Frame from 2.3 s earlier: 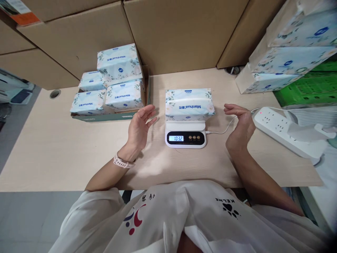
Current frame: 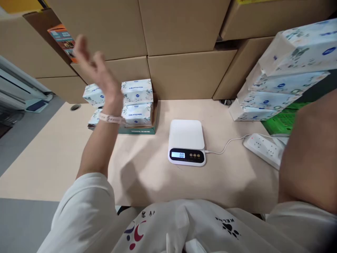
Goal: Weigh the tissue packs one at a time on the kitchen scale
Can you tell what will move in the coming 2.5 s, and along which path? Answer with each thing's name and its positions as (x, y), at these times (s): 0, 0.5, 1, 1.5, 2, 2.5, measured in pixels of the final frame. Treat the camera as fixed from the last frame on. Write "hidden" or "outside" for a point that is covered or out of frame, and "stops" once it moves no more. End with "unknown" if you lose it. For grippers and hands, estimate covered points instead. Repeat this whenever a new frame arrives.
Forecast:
floral Manhua tissue pack: (301, 48) (225, 100) (193, 122) (190, 127) stops

